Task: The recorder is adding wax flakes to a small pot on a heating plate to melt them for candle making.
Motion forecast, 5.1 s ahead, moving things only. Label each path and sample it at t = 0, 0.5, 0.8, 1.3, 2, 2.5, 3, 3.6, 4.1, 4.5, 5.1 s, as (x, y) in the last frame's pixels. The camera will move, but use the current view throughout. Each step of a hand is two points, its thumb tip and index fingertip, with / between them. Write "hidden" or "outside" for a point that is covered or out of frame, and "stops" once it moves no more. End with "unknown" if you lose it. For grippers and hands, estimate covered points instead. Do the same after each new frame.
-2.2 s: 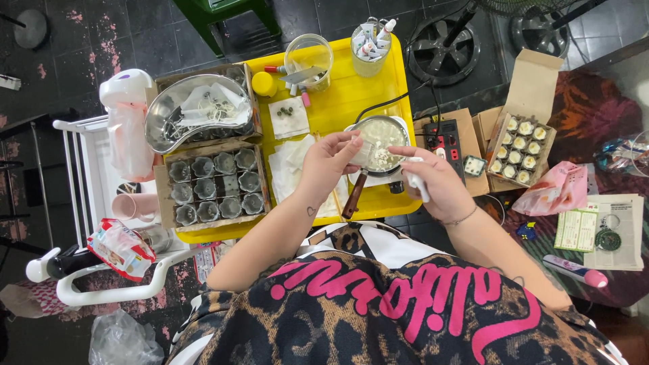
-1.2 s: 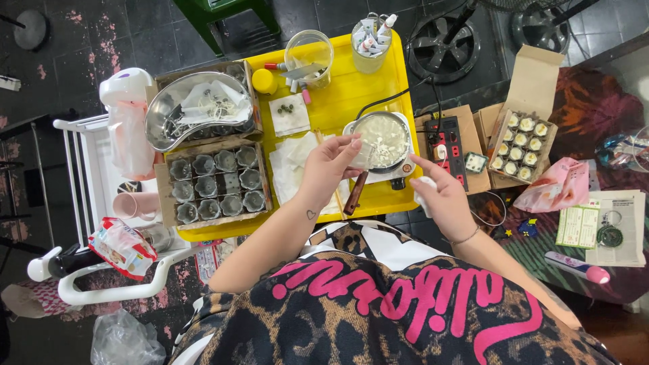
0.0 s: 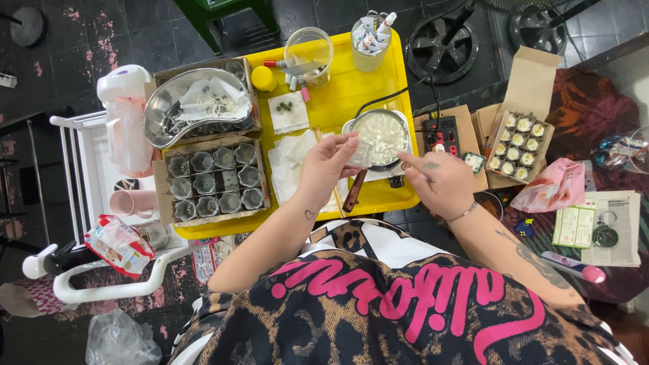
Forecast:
small clear glass: (358, 153) (355, 152) (355, 153) (356, 153) (358, 152) (361, 137) (362, 140) (360, 141) (361, 145) (357, 145) (356, 146)
crumpled white tissue: (407, 168) (420, 157) (414, 148) (422, 133) (441, 139) (417, 180) (398, 183) (390, 182) (407, 177) (426, 181) (432, 191)
left hand: (352, 142)/(357, 135) (347, 141)/(353, 134) (348, 142)/(353, 135) (349, 142)/(354, 135) (348, 141)/(354, 135) (348, 124)/(360, 119) (352, 129)/(358, 124) (352, 131)/(356, 126) (352, 131)/(360, 127) (346, 129)/(355, 128) (346, 132)/(354, 130)
right hand: (407, 170)/(399, 157) (402, 150)/(409, 154) (397, 145)/(405, 143) (391, 142)/(412, 125) (409, 148)/(442, 123) (396, 175)/(398, 138) (377, 182)/(378, 148) (371, 184)/(375, 143) (383, 174)/(379, 144) (408, 165)/(394, 151) (421, 173)/(401, 163)

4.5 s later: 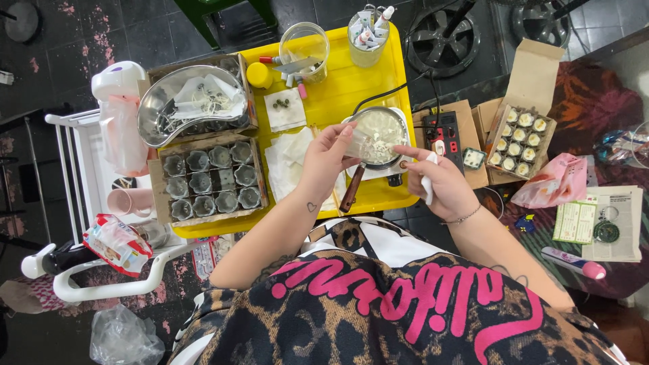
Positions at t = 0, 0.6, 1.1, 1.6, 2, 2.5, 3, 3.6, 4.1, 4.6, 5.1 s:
crumpled white tissue: (428, 180) (434, 191) (432, 176) (423, 132) (424, 121) (433, 132) (440, 142) (401, 175) (401, 176) (402, 173) (393, 173)
left hand: (347, 129)/(355, 127) (346, 132)/(354, 129) (346, 131)/(356, 130) (347, 133)/(355, 130) (347, 133)/(355, 130) (346, 132)/(355, 129) (345, 130)/(353, 131) (346, 129)/(356, 124) (352, 135)/(354, 127) (353, 135)/(353, 126) (367, 148)/(361, 135)
right hand: (410, 165)/(395, 150) (422, 172)/(402, 162) (412, 168)/(404, 164) (397, 146)/(403, 141) (396, 143)/(401, 131) (403, 143)/(431, 114) (407, 151)/(441, 121) (383, 174)/(378, 140) (384, 172)/(379, 139) (387, 170)/(388, 134) (384, 170)/(378, 130)

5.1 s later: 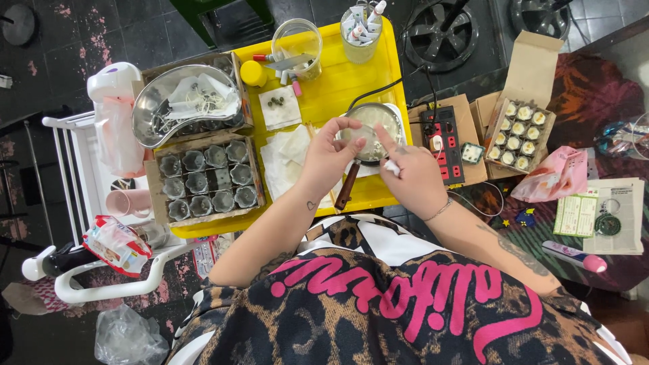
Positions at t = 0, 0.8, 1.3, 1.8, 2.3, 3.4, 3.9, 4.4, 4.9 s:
crumpled white tissue: (391, 167) (390, 173) (413, 160) (404, 178) (414, 183) (414, 156) hidden hidden hidden
left hand: (364, 143)/(358, 130) (360, 140)/(354, 128) (352, 130)/(355, 120) (354, 135)/(351, 122) stops
right hand: (382, 165)/(375, 125) (389, 175)/(373, 139) (398, 160)/(392, 135) (412, 174)/(398, 140) (415, 180)/(396, 154) (420, 159)/(392, 136) (411, 175)/(404, 154) (395, 178)/(400, 143) (394, 178)/(388, 150)

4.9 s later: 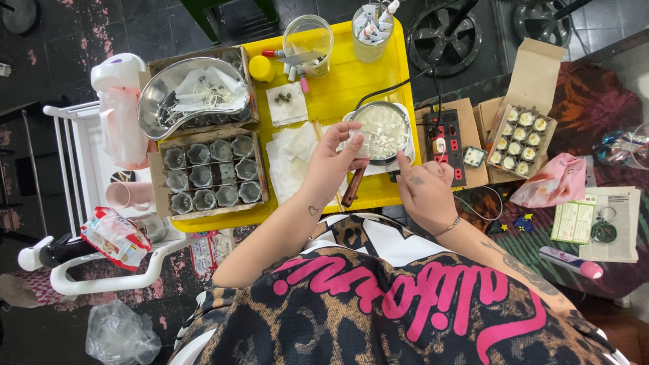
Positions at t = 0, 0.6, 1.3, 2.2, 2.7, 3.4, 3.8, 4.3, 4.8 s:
crumpled white tissue: hidden hidden (391, 169) (412, 173) (413, 170) (421, 193) (426, 200) (426, 181) (426, 185)
left hand: (358, 139)/(358, 128) (356, 137)/(356, 127) (367, 143)/(362, 125) (371, 151)/(359, 137) (370, 152)/(361, 139) (361, 145)/(353, 132) (360, 146)/(352, 134) stops
right hand: (400, 181)/(395, 153) (423, 166)/(401, 146) (388, 170)/(382, 138) (391, 171)/(388, 152) (392, 169)/(386, 150) (406, 169)/(398, 147) (415, 176)/(405, 153) (412, 172)/(408, 147) (411, 170)/(397, 142)

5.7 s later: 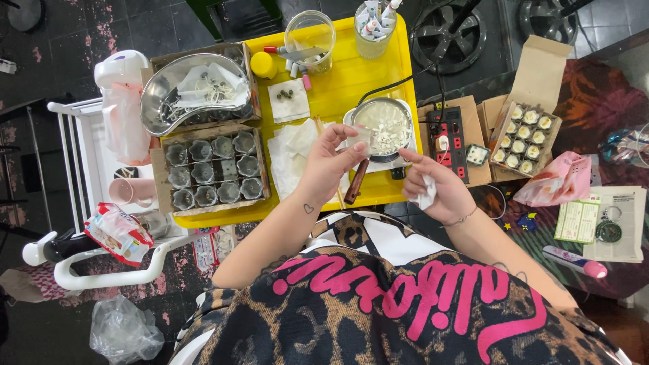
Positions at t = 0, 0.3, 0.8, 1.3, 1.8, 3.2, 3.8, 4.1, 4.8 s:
crumpled white tissue: (426, 192) (433, 193) (418, 175) (442, 140) hidden (408, 163) (402, 170) stops
left hand: (360, 148)/(352, 137) (357, 147)/(350, 136) (360, 145)/(354, 134) (353, 146)/(345, 136) (348, 148)/(342, 137) (340, 116)/(363, 126) (349, 116)/(368, 125) (350, 118)/(366, 122) (352, 121)/(364, 121)
right hand: (419, 165)/(401, 154) (430, 165)/(405, 159) (406, 178)/(397, 153) (421, 158)/(409, 135) (410, 171)/(398, 140) (391, 165)/(396, 138) (382, 174)/(373, 145) (380, 175)/(369, 144) (383, 170)/(372, 151)

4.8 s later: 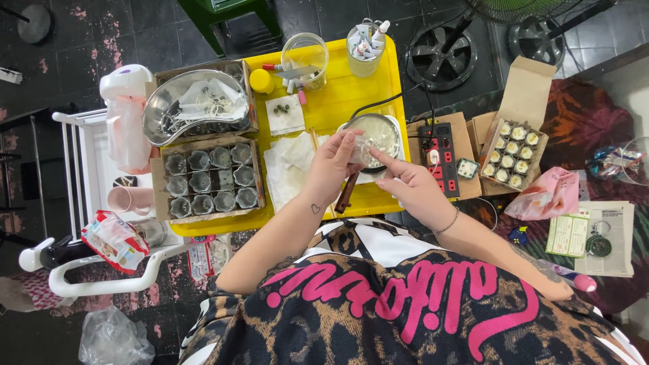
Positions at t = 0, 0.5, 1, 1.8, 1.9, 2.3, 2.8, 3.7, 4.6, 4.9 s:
crumpled white tissue: (398, 184) (399, 184) (422, 197) (433, 197) (435, 199) (395, 191) (392, 188) hidden hidden hidden
left hand: (349, 135)/(361, 136) (356, 139)/(359, 139) (346, 139)/(349, 139) (345, 143)/(354, 143) (343, 142)/(355, 143) (341, 137)/(355, 138) (345, 140)/(356, 141) (345, 140)/(356, 144) (336, 138)/(350, 143) (337, 139)/(350, 144)
right hand: (379, 183)/(368, 164) (379, 187)/(372, 156) (408, 172)/(388, 160) (424, 169)/(397, 165) (425, 171)/(401, 164) (377, 190)/(367, 163) (374, 187)/(367, 156) (388, 171)/(381, 152) (412, 176)/(403, 153) (395, 182)/(391, 148)

